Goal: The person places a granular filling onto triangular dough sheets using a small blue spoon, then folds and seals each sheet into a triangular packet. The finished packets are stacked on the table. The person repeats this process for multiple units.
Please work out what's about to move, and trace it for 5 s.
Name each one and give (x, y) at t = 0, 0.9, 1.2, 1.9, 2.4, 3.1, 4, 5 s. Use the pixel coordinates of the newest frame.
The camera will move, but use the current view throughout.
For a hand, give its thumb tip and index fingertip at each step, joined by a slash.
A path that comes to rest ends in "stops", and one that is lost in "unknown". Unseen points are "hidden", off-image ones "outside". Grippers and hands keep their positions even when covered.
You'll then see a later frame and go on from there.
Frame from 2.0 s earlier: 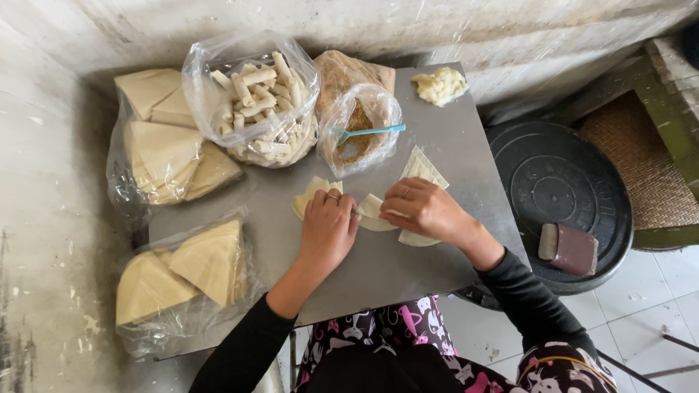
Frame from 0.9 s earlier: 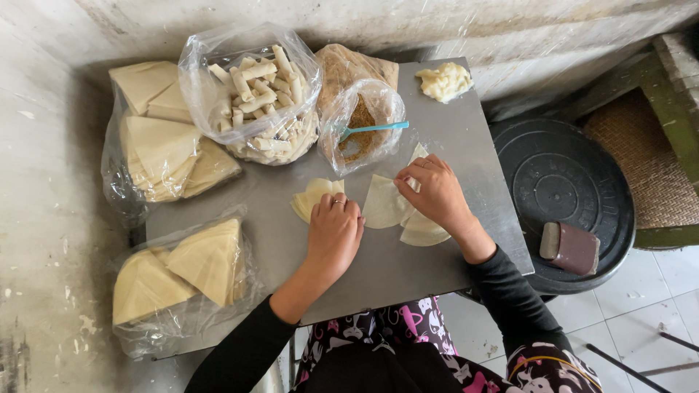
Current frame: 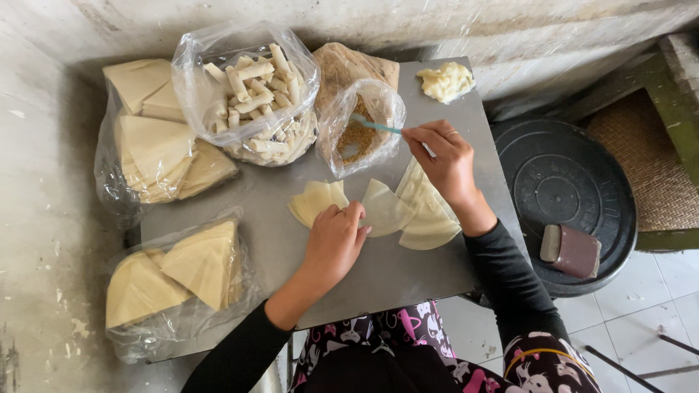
small blue spoon: (377, 126) (370, 141) (373, 147) (376, 147) (373, 152) (399, 175) (408, 216) (374, 147)
right hand: (408, 137)/(409, 129) (399, 162)/(397, 151) (402, 149)/(397, 143) (401, 150)/(397, 147) (398, 156)/(393, 153) (433, 176)/(424, 173) (443, 231)/(436, 221) (404, 186)/(411, 165)

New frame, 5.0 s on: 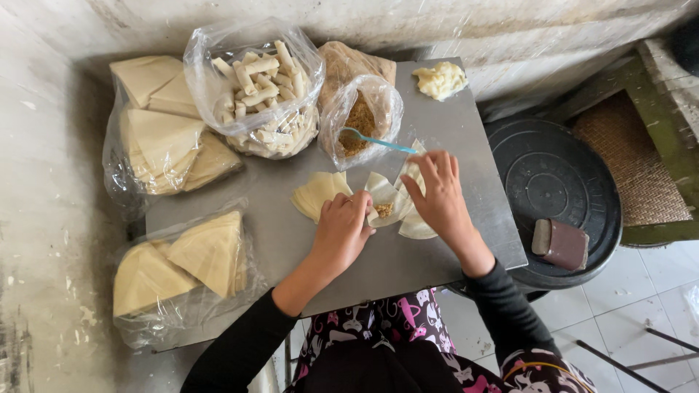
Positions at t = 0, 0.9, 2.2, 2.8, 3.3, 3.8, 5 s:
triangular dough sheet: (382, 201) (378, 200) (376, 198) (376, 195) (378, 207) (378, 213) (303, 81)
left hand: (371, 230)/(369, 205) (369, 220)/(370, 219) (370, 209)/(362, 206) (371, 201)/(364, 201) (372, 211)/(368, 211) (371, 220)/(365, 215) (377, 202)/(375, 195)
right hand: (404, 178)/(410, 158) (383, 233)/(379, 215) (387, 203)/(398, 195) (387, 202)/(384, 196) (392, 219)/(389, 210) (392, 221)/(389, 205) (334, 99)/(336, 77)

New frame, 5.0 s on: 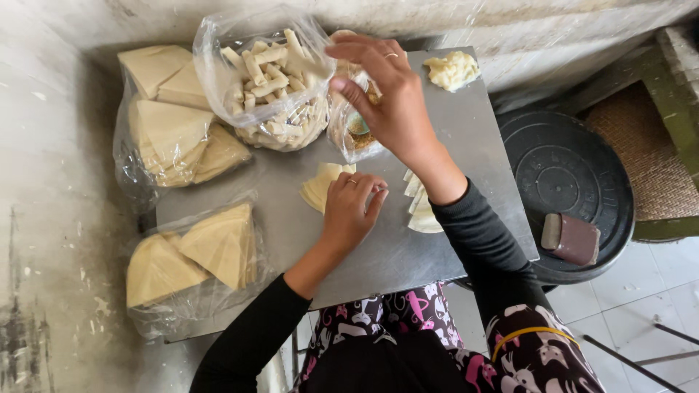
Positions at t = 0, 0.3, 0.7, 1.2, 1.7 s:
triangular dough sheet: (424, 219) (424, 219) (424, 219) (443, 200) (490, 155)
left hand: (384, 193)/(382, 185) (395, 211)/(398, 198) (397, 222)/(409, 211) (398, 222)/(409, 211) (403, 222)/(413, 209)
right hand: (344, 85)/(347, 62) (406, 195)/(407, 187) (428, 238)/(428, 229) (433, 224)/(441, 211) (515, 139)/(528, 127)

